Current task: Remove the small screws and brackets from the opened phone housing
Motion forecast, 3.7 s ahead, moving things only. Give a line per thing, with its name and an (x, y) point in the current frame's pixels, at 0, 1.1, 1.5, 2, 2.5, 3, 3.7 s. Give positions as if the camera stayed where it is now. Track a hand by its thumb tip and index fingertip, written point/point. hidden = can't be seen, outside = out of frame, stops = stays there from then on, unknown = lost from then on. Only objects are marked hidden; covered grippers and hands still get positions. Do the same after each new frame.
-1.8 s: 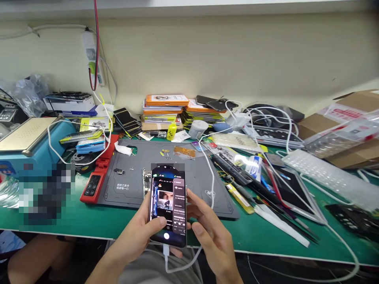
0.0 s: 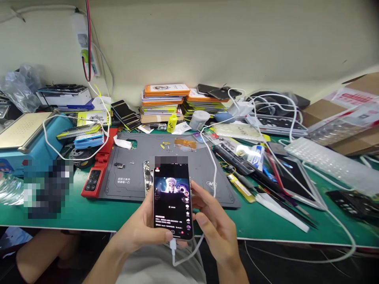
black smartphone with lit screen: (172, 200) (171, 201) (172, 203) (171, 201) (165, 197) (195, 168) (162, 120)
white charging cable: (216, 174) (216, 174) (216, 174) (216, 174) (230, 178) (250, 140) (235, 127)
left hand: (177, 236)/(174, 184) (171, 213)/(166, 177) (171, 210)/(167, 178) (162, 202)/(169, 181) (149, 212)/(158, 172) (151, 163)/(185, 158) (146, 115)/(147, 115)
right hand: (198, 211)/(191, 184) (198, 211)/(190, 186) (199, 213)/(193, 187) (196, 212)/(193, 186) (195, 272)/(187, 183) (207, 184)/(214, 143) (170, 128)/(170, 114)

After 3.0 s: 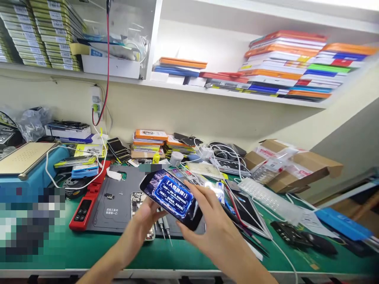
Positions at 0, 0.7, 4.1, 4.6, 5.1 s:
black smartphone with lit screen: (172, 197) (151, 158) (146, 159) (149, 161) (149, 161)
white charging cable: (204, 180) (202, 169) (195, 196) stops
yellow squeeze bottle: (156, 158) hidden hidden (214, 175) (206, 175)
left hand: (143, 191)/(167, 190) (139, 153)/(140, 152) (137, 152)/(134, 149) (153, 173)/(152, 165) (124, 212)/(122, 221)
right hand: (184, 213)/(184, 180) (157, 165)/(157, 154) unknown

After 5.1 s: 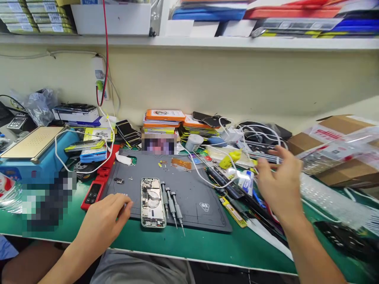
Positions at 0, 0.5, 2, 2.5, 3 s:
gray precision screwdriver: (178, 210) (177, 211) (193, 204) (190, 200) (180, 191)
left hand: (130, 200)/(130, 207) (136, 220)/(128, 243) (149, 223)/(148, 215) stops
right hand: (258, 156)/(261, 141) (173, 199)/(183, 210) (189, 206)/(193, 204) (190, 207)/(195, 199) (181, 196)/(190, 196)

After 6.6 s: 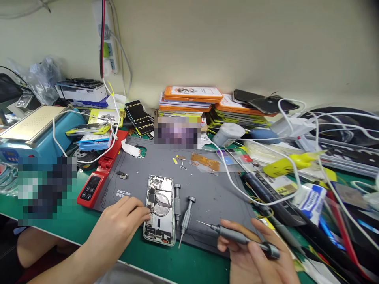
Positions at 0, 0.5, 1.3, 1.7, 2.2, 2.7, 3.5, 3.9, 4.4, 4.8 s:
gray precision screwdriver: hidden (209, 225) (150, 186) (153, 187) (183, 204) (178, 211) (176, 214) stops
left hand: (148, 215)/(150, 217) (134, 206)/(125, 230) (134, 208)/(129, 229) (134, 206)/(126, 228) (143, 219)/(150, 216) (145, 223)/(155, 218) (147, 228)/(157, 226) (149, 232)/(157, 228) (147, 232)/(158, 229) (148, 234)/(158, 231)

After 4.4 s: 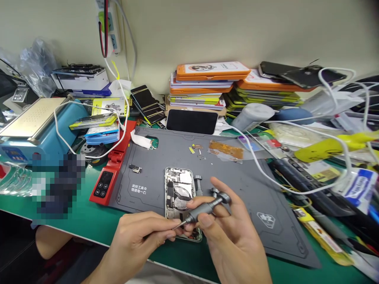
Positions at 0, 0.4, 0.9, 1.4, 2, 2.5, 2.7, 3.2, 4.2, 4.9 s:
gray precision screwdriver: (203, 210) (203, 209) (204, 210) (234, 211) (222, 215) (224, 215) (221, 215) (218, 214) (208, 213) (213, 214)
left hand: (172, 231)/(184, 228) (173, 233)/(185, 230) (174, 232)/(184, 232) (157, 211)/(168, 210) (159, 216)/(171, 212) (161, 217)/(171, 212) (161, 217)/(171, 212) (160, 216)/(171, 213) (160, 220)/(171, 211) (162, 221)/(173, 211)
right hand: (203, 208)/(209, 180) (204, 210)/(212, 179) (203, 211)/(212, 179) (245, 205)/(252, 182) (208, 210)/(230, 201) (206, 213)/(237, 200) (204, 213)/(232, 195) (199, 214)/(226, 197) (195, 213)/(210, 198) (196, 215)/(219, 198)

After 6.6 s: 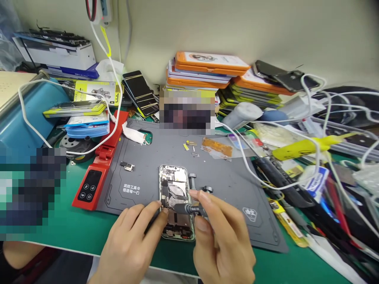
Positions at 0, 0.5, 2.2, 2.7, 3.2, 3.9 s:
gray precision screwdriver: (189, 209) (186, 213) hidden hidden outside (223, 228)
left hand: (155, 222)/(164, 211) (155, 221)/(166, 212) (156, 217)/(167, 213) (156, 218)/(167, 214) (157, 224)/(170, 222) (167, 235)/(170, 234)

